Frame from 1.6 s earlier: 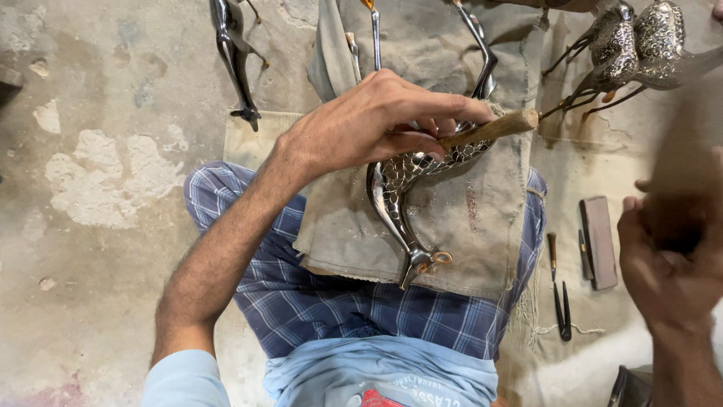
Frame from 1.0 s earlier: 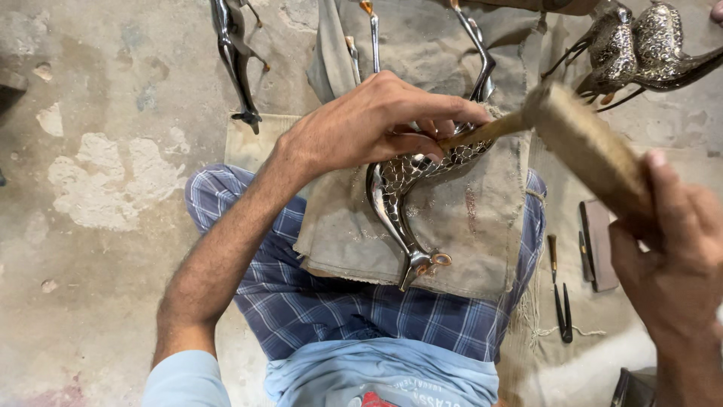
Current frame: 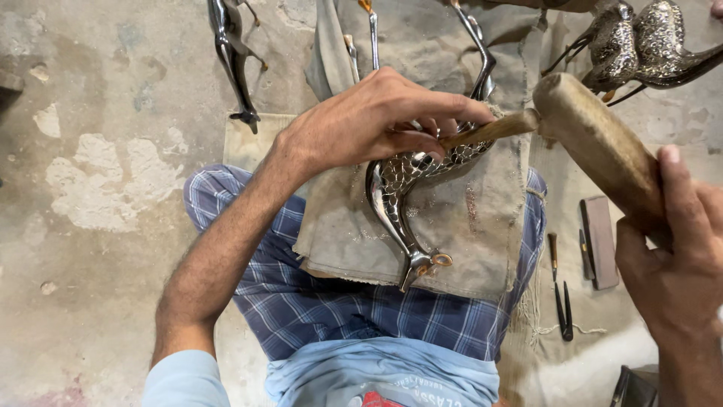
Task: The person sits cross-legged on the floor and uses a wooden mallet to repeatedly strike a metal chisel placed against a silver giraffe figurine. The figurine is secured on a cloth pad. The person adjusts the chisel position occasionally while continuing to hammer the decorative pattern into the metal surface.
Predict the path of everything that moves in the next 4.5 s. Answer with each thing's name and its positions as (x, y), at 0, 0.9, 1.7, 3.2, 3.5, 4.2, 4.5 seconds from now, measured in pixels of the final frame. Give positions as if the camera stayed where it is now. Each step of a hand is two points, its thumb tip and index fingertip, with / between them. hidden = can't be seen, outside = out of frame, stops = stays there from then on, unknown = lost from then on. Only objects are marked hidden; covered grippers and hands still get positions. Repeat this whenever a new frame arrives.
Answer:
wooden mallet: (601, 153) (662, 201) (650, 153) (652, 247) (665, 169) (585, 168) (682, 181)
wooden-handled chisel: (488, 131) (491, 131) (485, 130) (488, 126) (506, 144) stops
left hand: (441, 157)/(492, 111) (445, 151)/(494, 110) (439, 150)/(489, 111) (450, 158)/(489, 105) (464, 163)/(514, 124) (464, 166)/(512, 130) (461, 165)/(508, 128)
right hand: (635, 222)/(666, 181) (621, 218)/(659, 162) (615, 211)/(661, 165) (590, 232)/(614, 223) (562, 207)/(588, 187) (605, 214)/(641, 189) (606, 221)/(656, 183)

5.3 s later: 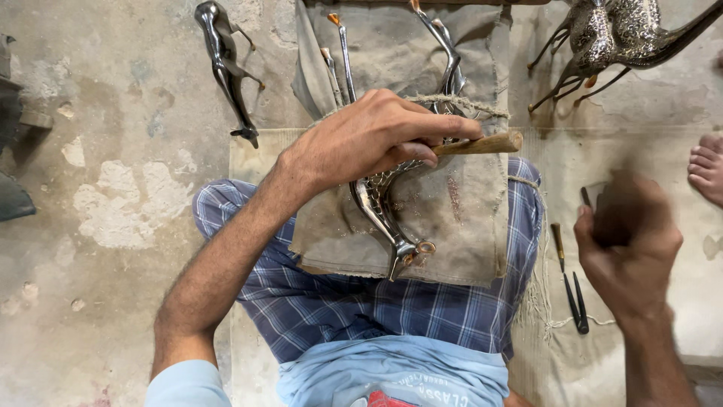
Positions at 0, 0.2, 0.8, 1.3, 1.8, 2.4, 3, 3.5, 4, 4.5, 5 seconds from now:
wooden mallet: (624, 209) (667, 189) (675, 189) (620, 168) (601, 177) (574, 185) (600, 229) (525, 176) (641, 157) (637, 159) (623, 168)
wooden-handled chisel: (478, 146) (480, 144) (477, 147) (479, 148) (477, 150) (478, 154) (479, 159) (481, 130) stops
left hand: (434, 163)/(481, 126) (437, 162)/(484, 123) (436, 164)/(484, 124) (437, 161)/(486, 125) (432, 163)/(484, 130) (430, 163)/(483, 135) (433, 164)/(489, 139) (440, 158)/(484, 107) stops
right hand: (585, 203)/(615, 187) (583, 206)/(626, 180) (594, 209)/(646, 185) (590, 211)/(635, 180) (590, 214)/(623, 186) (576, 232)/(611, 199) (569, 238)/(610, 212) (543, 231)/(562, 177) (608, 209)/(643, 183) (608, 209)/(665, 167) (600, 209)/(662, 166)

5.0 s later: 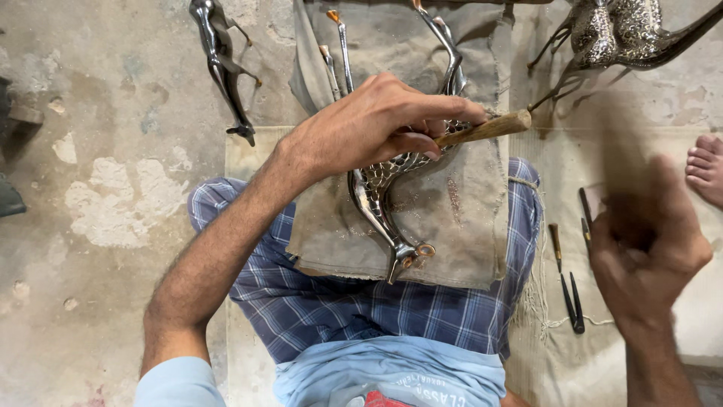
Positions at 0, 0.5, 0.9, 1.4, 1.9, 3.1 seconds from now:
wooden mallet: (624, 167) (586, 154) (639, 193) (673, 173) (613, 184) (641, 189)
right hand: (600, 208)/(663, 166) (607, 210)/(646, 165) (604, 220)/(635, 188) (616, 206)/(675, 163) (595, 215)/(642, 174) (624, 218)/(666, 185)

